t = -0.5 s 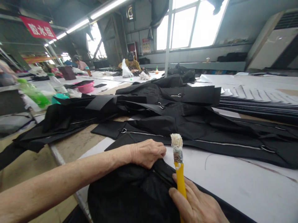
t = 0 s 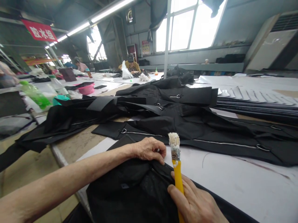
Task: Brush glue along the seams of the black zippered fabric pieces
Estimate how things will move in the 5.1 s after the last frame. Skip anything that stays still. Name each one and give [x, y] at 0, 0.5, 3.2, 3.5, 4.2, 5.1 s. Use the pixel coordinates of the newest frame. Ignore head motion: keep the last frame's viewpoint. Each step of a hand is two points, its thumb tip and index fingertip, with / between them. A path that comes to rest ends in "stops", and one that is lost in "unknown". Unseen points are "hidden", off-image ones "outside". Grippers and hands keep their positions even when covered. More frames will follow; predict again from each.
yellow-handled glue brush: [178, 178] [179, 179] [165, 152] [166, 154] [160, 157] [162, 143]
black zippered fabric piece: [147, 195] [149, 196] [153, 179] [155, 180] [155, 182] [157, 183]
left hand: [163, 165]/[161, 160] [165, 158]/[162, 158] [144, 175]/[153, 165] [146, 175]/[155, 166] stops
right hand: [187, 194]/[173, 193] [186, 194]/[170, 193] [157, 153]/[155, 152] [157, 155]/[154, 153] [154, 157]/[149, 154] [151, 144]/[156, 150]

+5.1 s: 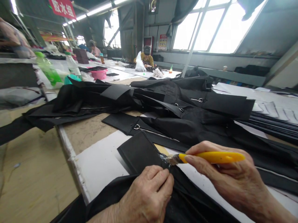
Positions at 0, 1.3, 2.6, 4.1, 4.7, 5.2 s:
yellow-handled glue brush: [203, 158] [227, 183] [247, 218] [234, 179] [207, 168] [201, 168]
black zippered fabric piece: [182, 203] [186, 210] outside [189, 209] [187, 204] [184, 201]
left hand: [168, 189]/[176, 178] [167, 192]/[177, 180] [161, 201]/[179, 185] [167, 197]/[177, 183] [169, 193]/[177, 182] [169, 191]/[175, 182]
right hand: [186, 156]/[189, 163] [206, 174]/[206, 182] [220, 198]/outside [207, 171]/[211, 185] [193, 161]/[195, 174] [186, 160]/[185, 168]

